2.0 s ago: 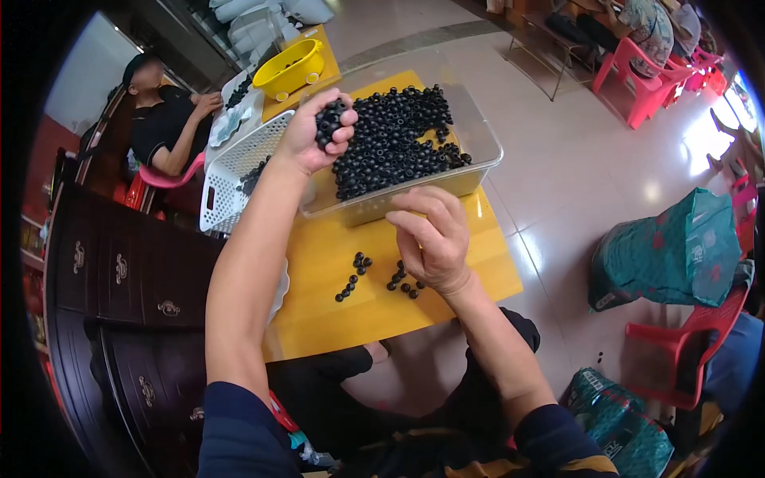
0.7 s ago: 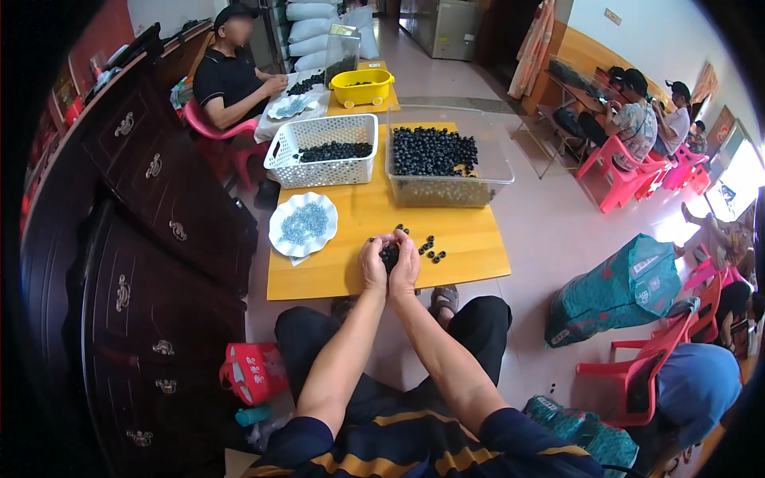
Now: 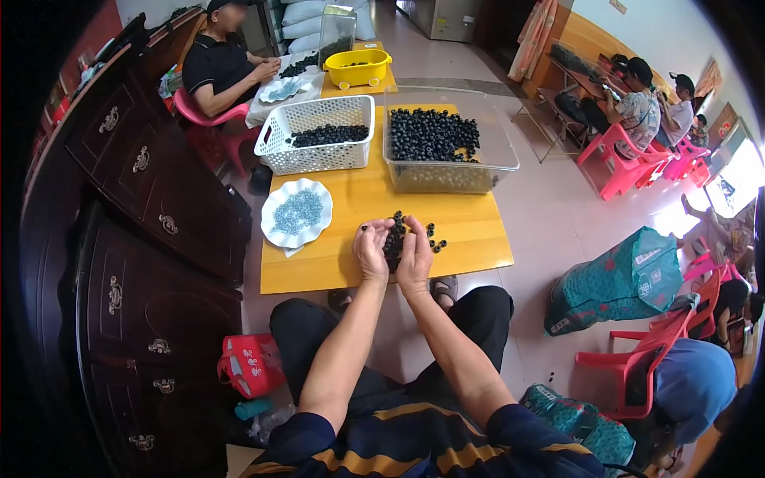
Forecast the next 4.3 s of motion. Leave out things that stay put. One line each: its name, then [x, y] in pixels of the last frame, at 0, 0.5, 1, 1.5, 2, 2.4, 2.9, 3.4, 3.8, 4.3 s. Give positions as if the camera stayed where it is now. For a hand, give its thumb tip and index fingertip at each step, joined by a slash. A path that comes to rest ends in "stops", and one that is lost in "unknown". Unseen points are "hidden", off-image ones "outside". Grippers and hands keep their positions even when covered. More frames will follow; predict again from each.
handful of black plastic beads: [393, 244] [383, 239] [377, 238] [395, 237] stops
left hand: [367, 225]/[379, 221] [355, 228]/[367, 223] [348, 228]/[360, 222] [335, 233]/[348, 228] [370, 163]/[378, 168] [421, 111]/[420, 104] [350, 253]/[355, 257] [326, 306]/[329, 305] [343, 317]/[347, 315] [349, 318]/[350, 316]
right hand: [410, 235]/[411, 220] [380, 248]/[389, 224] [373, 247]/[385, 219] [437, 230]/[442, 205] [457, 237]/[453, 229] [463, 213]/[456, 209] [476, 207]/[469, 203] [431, 249]/[431, 246] [399, 259]/[401, 252] [416, 248]/[418, 240]

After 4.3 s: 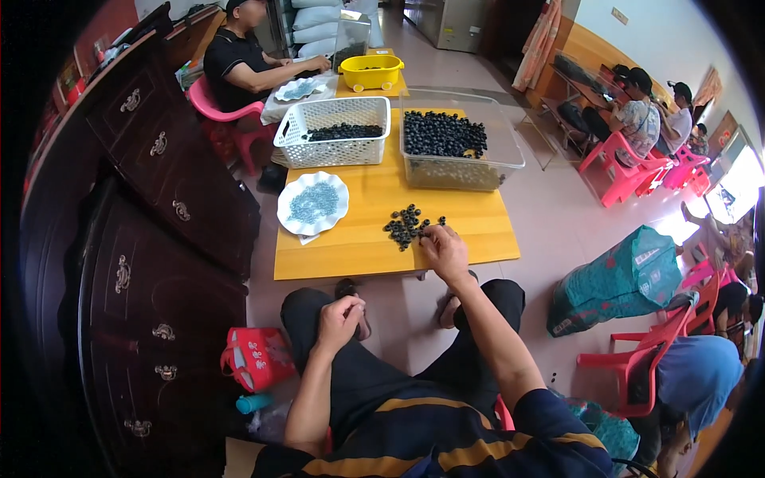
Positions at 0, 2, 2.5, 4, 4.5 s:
left hand: [361, 306]/[361, 304] [461, 303]/[466, 283] [426, 319]/[431, 315] [316, 218]/[315, 207] [313, 214]/[313, 208]
right hand: [427, 240]/[429, 233] [452, 270]/[436, 266] [451, 309]/[445, 309] [408, 278]/[403, 280] [410, 240]/[406, 229]

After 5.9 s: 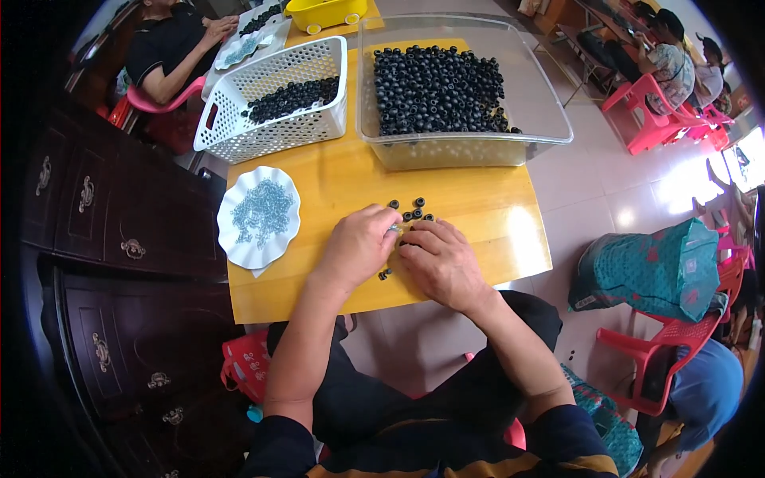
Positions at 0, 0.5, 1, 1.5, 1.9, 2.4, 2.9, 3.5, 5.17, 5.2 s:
tiny clear plastic pin: hidden hidden hidden hidden hidden [408, 245] [402, 249] [400, 245] [322, 226] [321, 227]
left hand: [393, 232]/[395, 221] [379, 224]/[386, 212] [382, 226]/[387, 213] [381, 212]/[384, 191] [404, 240]/[414, 212] [401, 249]/[407, 234] [401, 253]/[397, 245] [397, 249]/[392, 247] [318, 227]/[314, 226] [316, 227]/[313, 227]
right hand: [410, 263]/[403, 251] [410, 258]/[402, 249] [433, 225]/[432, 217] [429, 226]/[429, 219] [411, 246]/[398, 259] [418, 240]/[409, 251] [409, 245]/[406, 254] [410, 248]/[412, 244] [352, 270]/[351, 267] [353, 269]/[352, 267]

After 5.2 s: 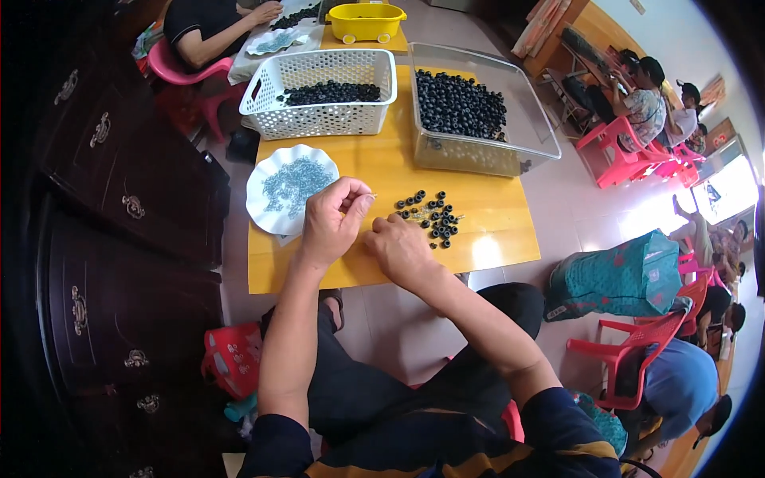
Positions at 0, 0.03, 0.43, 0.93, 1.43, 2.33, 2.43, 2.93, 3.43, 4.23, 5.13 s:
tiny clear plastic pin: [372, 196] [371, 196] [374, 216] [446, 321] [456, 332] hidden hidden hidden hidden hidden hidden
round black plastic bead: hidden hidden hidden [456, 315] [451, 327] [440, 356] [441, 352] [450, 341] [456, 338] [466, 343] [456, 360]
small black plastic cap: hidden hidden [413, 249] [413, 249] [413, 249] [413, 249] [413, 249] [416, 248] [461, 320] [481, 350] hidden
left hand: [368, 196]/[364, 196] [368, 196]/[363, 196] [371, 216]/[366, 217] [444, 323]/[440, 319] [452, 332]/[452, 330] [395, 267]/[393, 255] [396, 257]/[394, 243] [406, 259]/[405, 254] [443, 319]/[448, 312] [459, 346]/[472, 340] [451, 371]/[461, 353]
right hand: [376, 248]/[376, 245] [377, 247]/[376, 245] [456, 249]/[453, 250] [467, 312]/[452, 310] [463, 322]/[443, 323] [448, 351]/[436, 352] [450, 349]/[437, 350] [459, 339]/[447, 339] [466, 337]/[452, 335] [472, 339]/[460, 342] [466, 356]/[451, 359]

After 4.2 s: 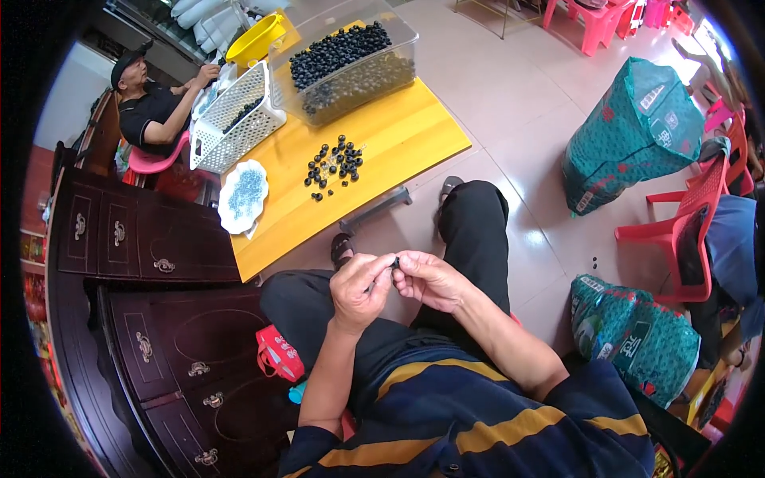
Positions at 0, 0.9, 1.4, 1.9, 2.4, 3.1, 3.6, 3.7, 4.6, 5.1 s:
round black plastic bead: [396, 263] [393, 283] [393, 282] [391, 278] [395, 269] [391, 285] [386, 299] [384, 303] hidden hidden
left hand: [387, 267]/[391, 257] [391, 296]/[395, 275] [397, 294]/[395, 277] [394, 286]/[390, 270] [392, 275]/[386, 270] [397, 296]/[397, 276] [390, 306]/[391, 291] [387, 313]/[391, 297] [242, 157]/[241, 148] [314, 201]/[310, 193]
right hand: [405, 257]/[396, 264] [398, 277]/[392, 283] [399, 277]/[392, 284] [397, 275]/[389, 282] [401, 266]/[389, 270] [395, 282]/[393, 289] [400, 288]/[393, 294] [400, 281]/[393, 286] [423, 241]/[416, 244] [420, 242]/[413, 246]

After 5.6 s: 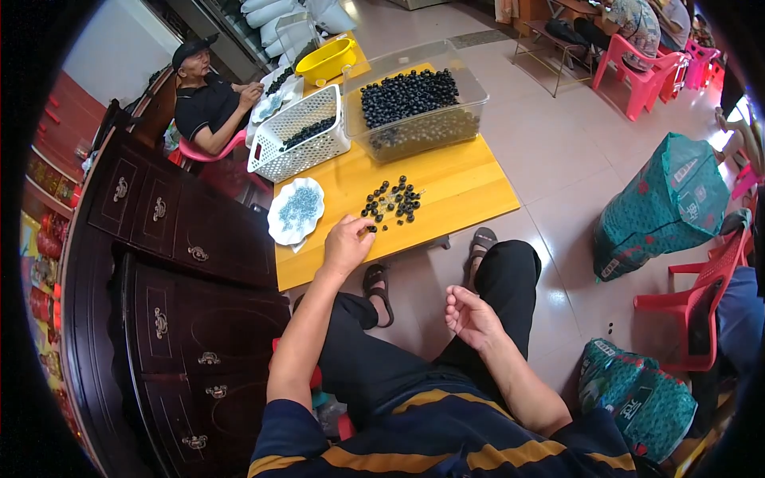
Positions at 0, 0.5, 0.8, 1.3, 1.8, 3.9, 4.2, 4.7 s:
round black plastic bead: [372, 228] [424, 281] [439, 298] [450, 293] [452, 290] [438, 319] [438, 314] [437, 306]
left hand: [370, 236]/[371, 225] [417, 288]/[420, 277] [438, 307]/[442, 295] [412, 202]/[411, 194] [419, 189]/[418, 189] [435, 324]/[435, 309] [435, 319]/[439, 312] [359, 241]/[353, 229]
right hand: [458, 289]/[451, 290] [448, 292]/[438, 293] [446, 295]/[436, 297] [450, 294]/[440, 289] [449, 293]/[440, 287] [440, 317]/[434, 312] [441, 315]/[436, 312] [446, 303]/[436, 294]

